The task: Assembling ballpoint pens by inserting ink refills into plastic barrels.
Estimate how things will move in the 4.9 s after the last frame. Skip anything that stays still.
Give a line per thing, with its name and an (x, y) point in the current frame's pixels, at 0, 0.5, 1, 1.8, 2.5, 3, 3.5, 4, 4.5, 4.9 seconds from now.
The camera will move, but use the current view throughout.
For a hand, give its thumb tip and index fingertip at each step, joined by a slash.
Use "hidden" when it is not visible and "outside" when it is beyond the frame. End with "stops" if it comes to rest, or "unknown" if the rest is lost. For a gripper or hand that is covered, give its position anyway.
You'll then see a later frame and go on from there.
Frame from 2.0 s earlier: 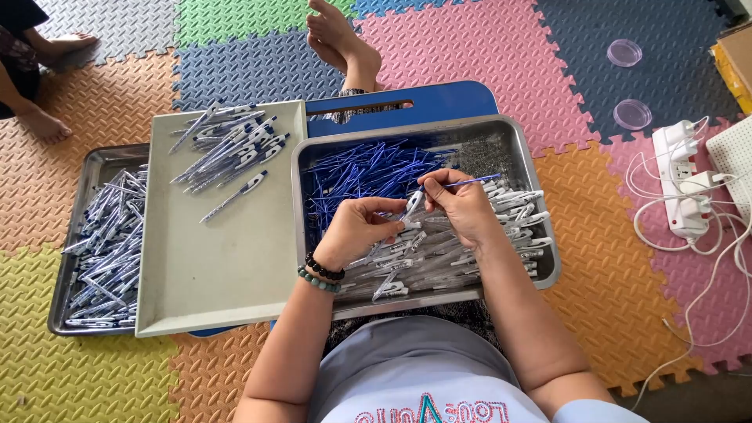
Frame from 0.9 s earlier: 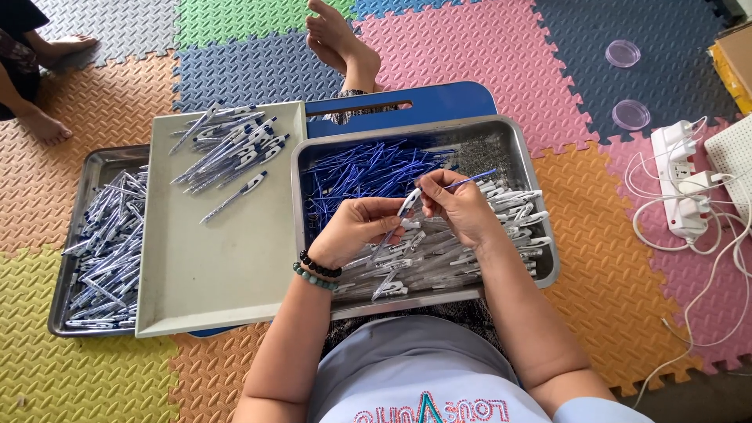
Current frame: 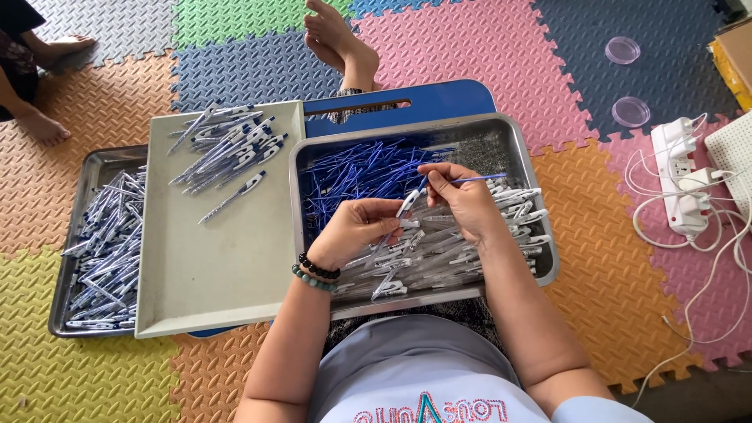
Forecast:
blue ink refill: (475, 179) (472, 179) (487, 177) (449, 190) (474, 184) (470, 190) (448, 199) (498, 182) (493, 180) (475, 158)
clear pen with white clip: (395, 222) (396, 221) (392, 234) (377, 213) (330, 233) (360, 252) (363, 260) (384, 230) (373, 232) (373, 232)
left hand: (400, 224)/(404, 203) (401, 225)/(404, 204) (402, 231)/(408, 203) (383, 200)/(398, 196) (358, 196)/(368, 201) (375, 209)/(376, 211) (376, 218)/(382, 219) (401, 236)/(401, 214) (278, 172)/(281, 159) (252, 197)/(248, 188)
right hand: (430, 173)/(422, 172) (422, 178)/(423, 179) (443, 163)/(436, 158) (406, 191)/(396, 201) (432, 172)/(428, 175) (423, 176)/(420, 178) (396, 205)/(396, 198) (454, 159)/(450, 158) (459, 167)/(468, 157) (460, 160)/(462, 162)

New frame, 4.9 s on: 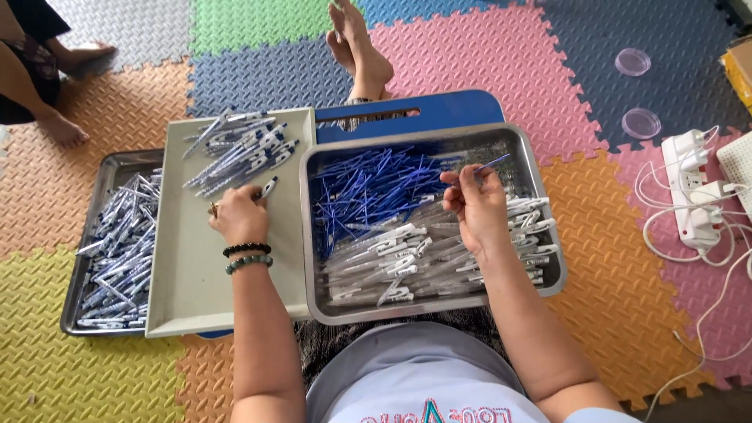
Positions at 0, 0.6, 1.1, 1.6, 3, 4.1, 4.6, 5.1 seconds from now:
blue ink refill: (484, 166) (467, 182) (450, 198) (441, 202) (468, 185) (517, 188) (477, 183) (489, 182)
clear pen with white clip: (254, 200) (384, 186) (398, 207) (400, 209) (406, 233) (388, 238) stops
left hand: (263, 200)/(259, 192) (386, 193)/(384, 169) (402, 210)/(397, 178) (405, 211)/(398, 180) (409, 240)/(416, 209) (383, 246)/(406, 214) (385, 233)/(406, 196) (391, 214)/(407, 209)
right hand: (468, 168)/(471, 169) (435, 181)/(439, 179) (414, 197)/(425, 193) (405, 200)/(414, 197) (423, 186)/(423, 193) (495, 157)/(483, 158) (441, 175)/(427, 177) (452, 169)/(442, 178)

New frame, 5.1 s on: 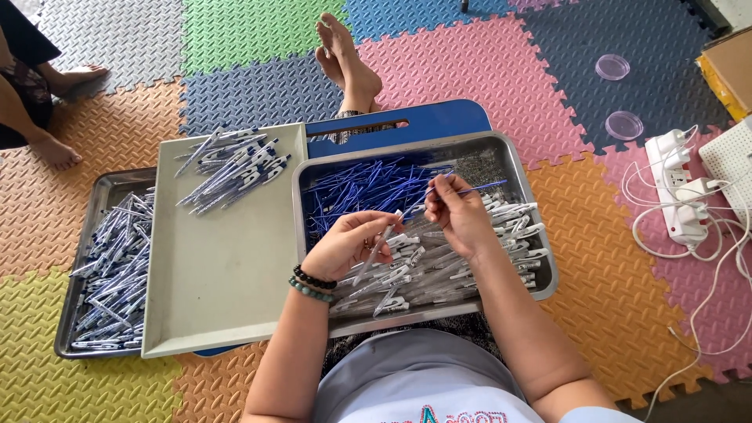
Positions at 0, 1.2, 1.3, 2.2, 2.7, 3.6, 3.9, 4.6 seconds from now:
blue ink refill: (477, 187) (514, 194) (519, 196) (471, 162) (453, 173) (428, 210) (428, 210) (436, 197)
clear pen with white clip: hidden hidden hidden (231, 188) (382, 207) (390, 220) (390, 221) (381, 229)
left hand: (383, 222)/(399, 217) (393, 248)/(407, 249) (391, 251)/(407, 252) (241, 185)/(241, 175) (381, 211)/(382, 186) (395, 218)/(384, 190) (396, 218)/(385, 191) (383, 218)/(375, 193)
right hand: (441, 176)/(432, 185) (470, 164)/(468, 163) (479, 162)/(479, 160) (438, 176)/(443, 169) (419, 184)/(421, 182) (396, 210)/(406, 208) (394, 211)/(406, 209) (414, 212)/(412, 199)

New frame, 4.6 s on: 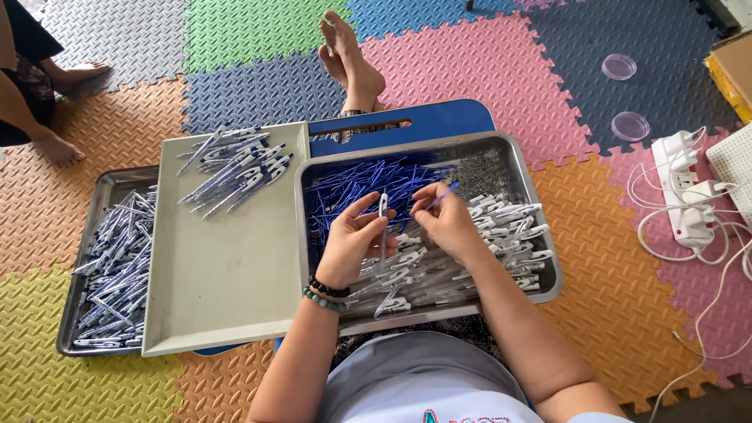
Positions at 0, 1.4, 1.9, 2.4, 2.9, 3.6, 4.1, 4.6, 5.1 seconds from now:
blue ink refill: (439, 197) (482, 189) (434, 208) (433, 211) (467, 194) (480, 194) (479, 195) (440, 211) hidden
clear pen with white clip: (383, 229) (396, 248) (378, 245) (368, 232) (356, 250) (372, 255) (364, 251) (367, 253) (397, 251)
left hand: (385, 219)/(378, 193) (400, 249)/(409, 213) (383, 227)/(400, 212) (375, 217)/(394, 212) (371, 225)/(382, 217) (390, 221)/(395, 227) (385, 216)/(394, 229) (389, 217)/(400, 232) (411, 255)/(417, 232)
right hand: (416, 213)/(415, 199) (457, 171)/(445, 171) (409, 200)/(392, 207) (404, 210)/(398, 217) (444, 176)/(435, 180) (455, 172)/(449, 176) (457, 171)/(449, 173) (400, 217)/(400, 213) (489, 166)/(473, 163)

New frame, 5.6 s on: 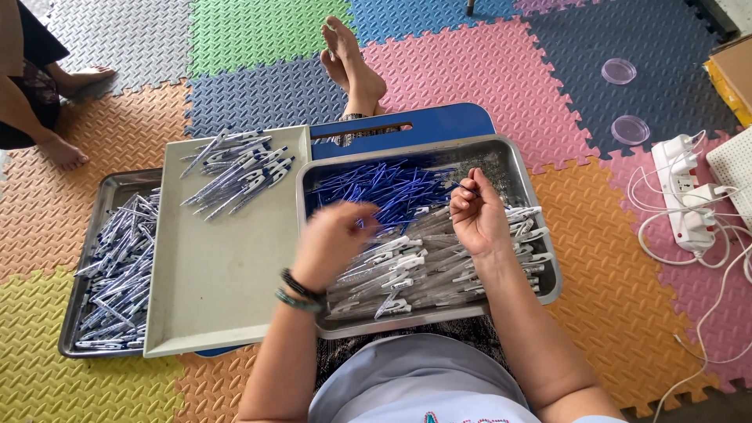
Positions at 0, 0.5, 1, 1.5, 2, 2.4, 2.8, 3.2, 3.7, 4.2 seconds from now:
blue ink refill: hidden hidden (462, 182) (461, 178) (448, 195) (447, 200) (440, 203) (442, 205) stops
clear pen with white clip: hidden hidden hidden (246, 197) (367, 202) (394, 212) (399, 220) stops
clear pen with white clip: hidden (250, 189) (244, 211) (253, 209) (265, 205) stops
left hand: (374, 228)/(379, 214) (271, 192)/(268, 177) (268, 198)/(260, 178) (263, 199)/(255, 189) (372, 209)/(367, 170) (396, 209)/(388, 183) (404, 216)/(396, 192) stops
right hand: (478, 171)/(469, 170) (468, 174)/(460, 172) (441, 191)/(441, 175) (442, 188)/(439, 188) (420, 200)/(422, 198) (413, 205)/(421, 201) (404, 208)/(412, 205) (408, 206)/(417, 204) (412, 203)/(423, 201) (405, 211)/(417, 208)

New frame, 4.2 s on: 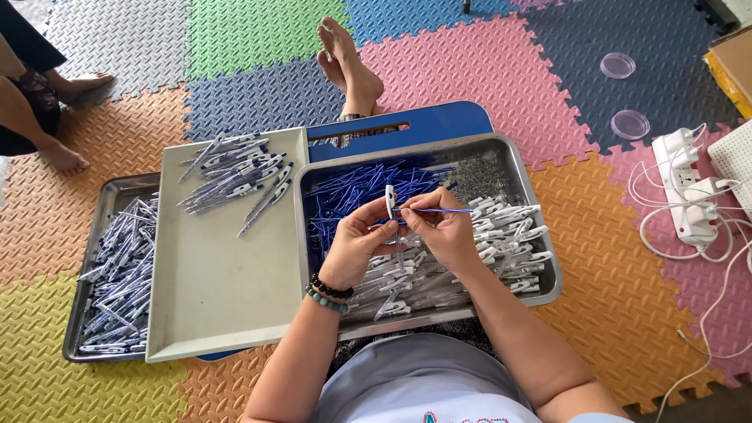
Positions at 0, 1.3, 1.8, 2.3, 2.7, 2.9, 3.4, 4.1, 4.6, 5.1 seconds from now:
blue ink refill: (438, 210) (433, 218) (448, 191) (456, 186) (479, 180) (449, 201) (437, 208) (471, 194) (479, 196) (453, 201)
clear pen with white clip: (395, 223) (397, 225) (402, 243) (401, 246) (398, 251) (391, 252) (372, 241) (347, 247) (373, 252) (368, 254)
left hand: (399, 222)/(394, 196) (399, 224)/(394, 199) (412, 247)/(414, 219) (408, 253)/(413, 226) (406, 256)/(414, 222) (397, 245)/(406, 208) (381, 222)/(395, 216) (371, 222)/(380, 224) (389, 216)/(394, 229) (390, 218)/(395, 232)
right hand: (402, 212)/(414, 209) (398, 217)/(408, 215) (417, 196)/(416, 201) (429, 186)/(422, 192) (451, 173)/(441, 176) (414, 197)/(408, 189) (407, 206)/(390, 211) (448, 178)/(441, 182) (449, 176)/(444, 179) (411, 199)/(404, 190)

